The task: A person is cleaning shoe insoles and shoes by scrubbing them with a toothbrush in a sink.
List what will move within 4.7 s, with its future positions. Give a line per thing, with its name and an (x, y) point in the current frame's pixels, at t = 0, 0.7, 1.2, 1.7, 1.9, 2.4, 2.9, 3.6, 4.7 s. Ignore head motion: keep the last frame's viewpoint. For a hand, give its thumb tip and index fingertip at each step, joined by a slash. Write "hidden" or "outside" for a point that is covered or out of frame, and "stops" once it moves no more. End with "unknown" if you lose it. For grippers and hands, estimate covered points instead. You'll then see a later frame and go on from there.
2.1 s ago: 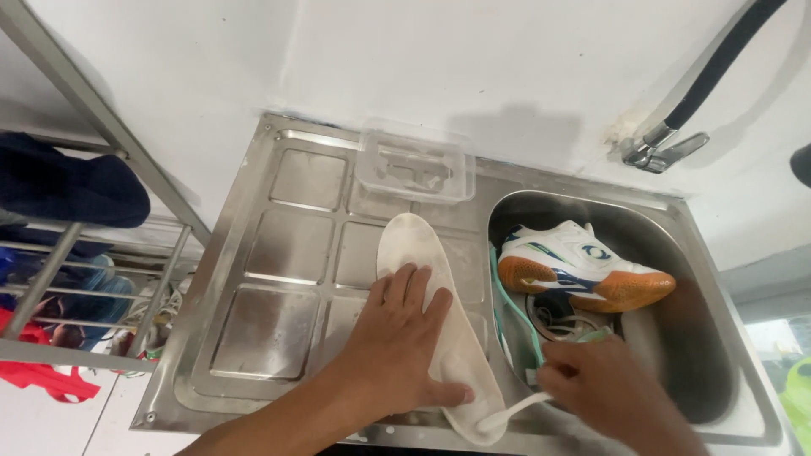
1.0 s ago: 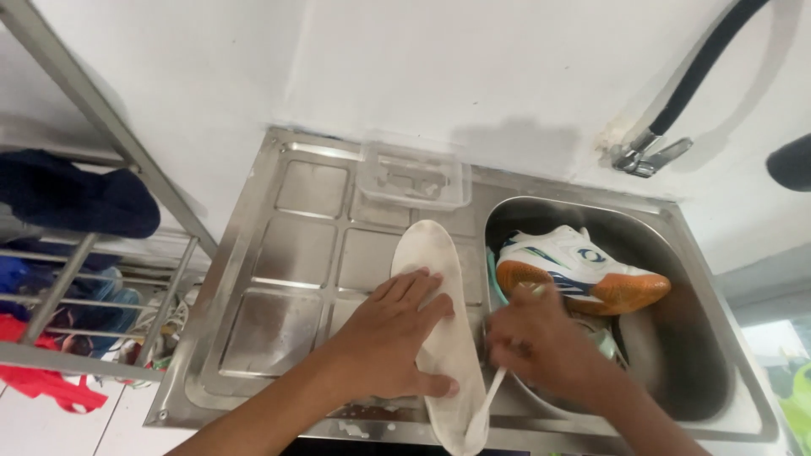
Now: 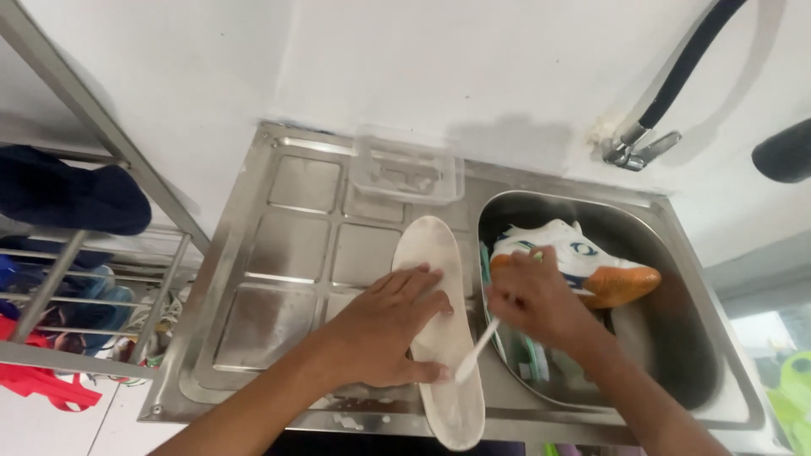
white toothbrush: (490, 329) (487, 348) (492, 366) (476, 385) (474, 383) (475, 366) (485, 351) (496, 330) (491, 347)
left hand: (443, 380)/(447, 316) (440, 376)/(449, 322) (442, 379)/(450, 325) (441, 380)/(449, 323) (439, 377)/(450, 327) (441, 352)/(454, 327) stops
right hand: (490, 292)/(513, 308) (479, 316)/(489, 328) (484, 335)/(496, 349) (469, 348)/(484, 364) (474, 349)/(486, 354) (466, 344)/(483, 355) (491, 321)/(496, 334) (497, 298)/(521, 304) (495, 317)/(502, 332)

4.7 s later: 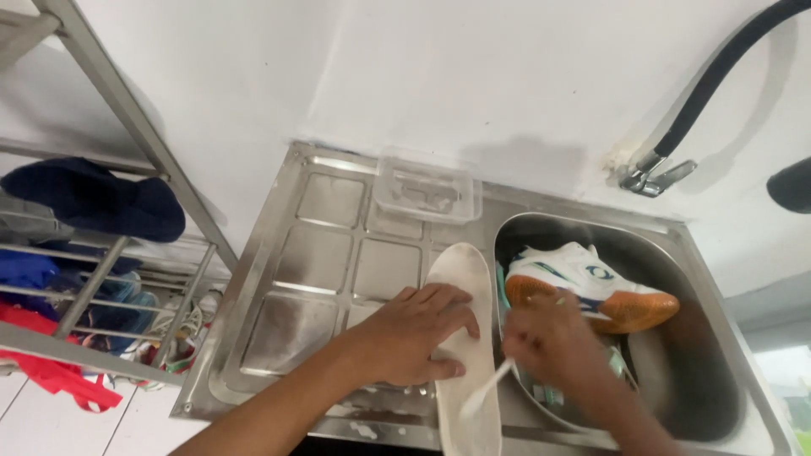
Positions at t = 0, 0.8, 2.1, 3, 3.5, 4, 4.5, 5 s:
white shoe insole: (464, 352) (466, 352) (464, 352) (465, 350) (422, 349) (382, 353) (383, 351) (401, 363)
white toothbrush: (507, 366) (512, 377) (506, 388) (515, 381) (522, 379) (510, 392) (508, 390) (526, 328)
left hand: (457, 371)/(471, 343) (457, 371)/(470, 342) (456, 373)/(468, 341) (458, 369)/(467, 341) (424, 356)/(414, 323) (446, 406)/(456, 377) (447, 405)/(456, 373) (425, 426)/(417, 371)
right hand: (512, 337)/(517, 352) (515, 348)/(527, 359) (508, 359)/(512, 364) (520, 352)/(528, 366) (512, 349)/(549, 368) (517, 361)/(532, 374) (524, 363)/(536, 377) (548, 307)/(562, 324)

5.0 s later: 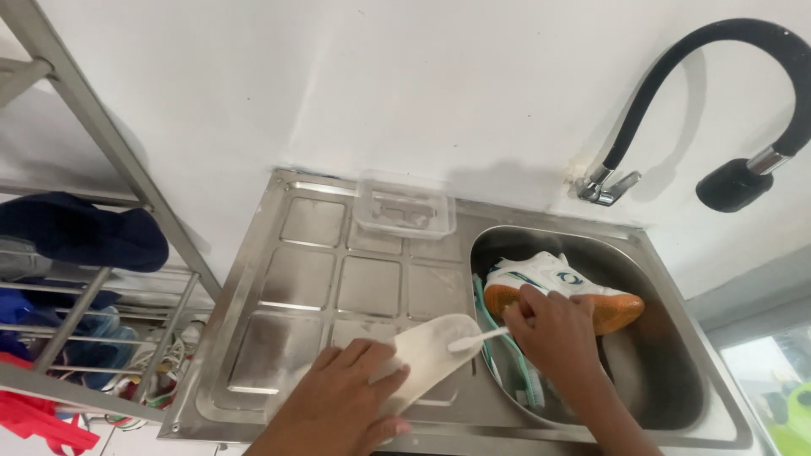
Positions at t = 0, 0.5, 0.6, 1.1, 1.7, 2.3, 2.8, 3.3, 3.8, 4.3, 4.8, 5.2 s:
white shoe insole: (384, 371) (418, 387) (420, 379) (418, 376) (421, 373) stops
white toothbrush: (501, 332) (466, 289) (451, 322) (450, 293) (458, 290) (465, 299) (468, 317) (477, 345) (478, 308) (471, 303) (464, 301) (456, 292)
left hand: (409, 430)/(399, 378) (391, 406)/(420, 392) (391, 405)/(421, 395) (385, 405)/(420, 389) (391, 407)/(420, 385) (406, 420)/(422, 388) (405, 416)/(425, 387) (411, 424)/(426, 393) (411, 440)/(422, 393) (407, 420)/(421, 392) (405, 414)/(417, 396) (403, 409)/(417, 395)
right hand: (520, 310)/(533, 325) (483, 270)/(496, 281) (461, 295)/(477, 309) (465, 274)/(478, 287) (476, 273)/(490, 286) (479, 285)/(498, 295) (485, 304)/(500, 313) (487, 326)/(497, 340) (488, 300)/(488, 313) (481, 287)/(479, 293) (475, 290)/(476, 299) (466, 280)/(470, 289)

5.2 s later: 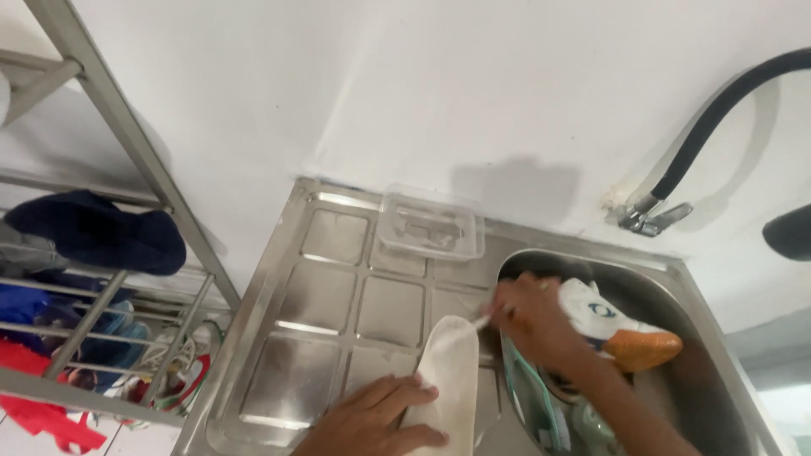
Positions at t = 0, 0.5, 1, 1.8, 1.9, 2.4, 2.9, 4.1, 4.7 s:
white shoe insole: (446, 412) (448, 412) (443, 410) (448, 407) (448, 407) (446, 409) (448, 411) (446, 424) (410, 382)
white toothbrush: (482, 322) (485, 312) (486, 322) (482, 339) (502, 362) (481, 339) (495, 328) (503, 368) (531, 406)
left hand: (423, 455)/(440, 439) outside/(437, 442) (434, 445)/(458, 417) outside/(471, 408) outside/(470, 406) outside/(466, 410) outside/(467, 419) outside/(437, 402) (388, 434)/(394, 394)
right hand: (493, 310)/(496, 319) (499, 300)/(493, 310) (496, 306)/(518, 329) (494, 339)/(509, 364) (521, 367)/(537, 386) (492, 337)/(514, 360) (507, 320)/(532, 336) (517, 365)/(542, 386) (567, 409)/(567, 418)

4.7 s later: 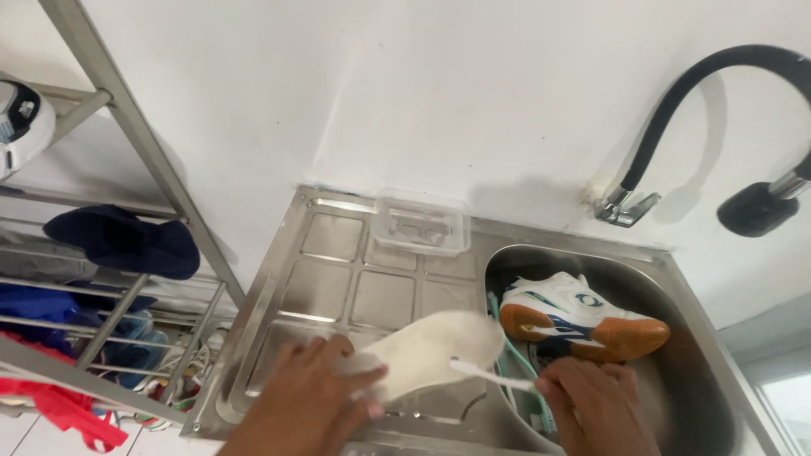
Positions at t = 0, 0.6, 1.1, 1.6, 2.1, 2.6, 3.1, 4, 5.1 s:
white shoe insole: (399, 364) (417, 376) (430, 369) (433, 369) (433, 367) (435, 368) (437, 367) (430, 363) (430, 368)
white toothbrush: (512, 383) (480, 312) (453, 343) (450, 335) (445, 340) (484, 306) (480, 302) (449, 330) (479, 360)
left hand: (378, 409)/(385, 376) (386, 431)/(395, 418) (401, 416)/(410, 415) (403, 427)/(413, 412) (408, 427)/(413, 422) (411, 433)/(414, 419) (411, 443)/(418, 412) (418, 413)/(413, 390) (414, 411)/(418, 389)
right hand: (544, 383)/(546, 393) (490, 296)/(501, 313) (455, 324)/(470, 333) (454, 317)/(476, 323) (447, 323)/(464, 329) (495, 289)/(499, 299) (481, 284)/(497, 294) (453, 313)/(471, 328) (488, 343)/(503, 362)

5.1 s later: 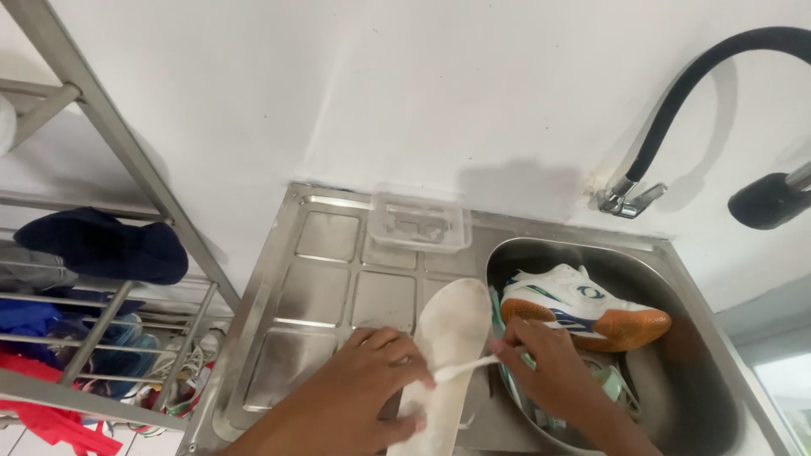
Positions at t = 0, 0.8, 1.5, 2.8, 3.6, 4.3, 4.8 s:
white toothbrush: (487, 361) (500, 344) (498, 322) (490, 351) (485, 350) (488, 366) (495, 358)
left hand: (425, 423)/(428, 398) (421, 433)/(442, 328) (422, 430)/(449, 333) (423, 427)/(450, 334) (416, 426)/(451, 331) (422, 429)/(447, 325) (423, 426)/(443, 320)
right hand: (495, 344)/(511, 362) (517, 327)/(528, 344) (501, 307)/(520, 321) (493, 331)/(496, 342) (487, 331)/(491, 342) (484, 351)/(496, 361) (496, 341)/(514, 357)

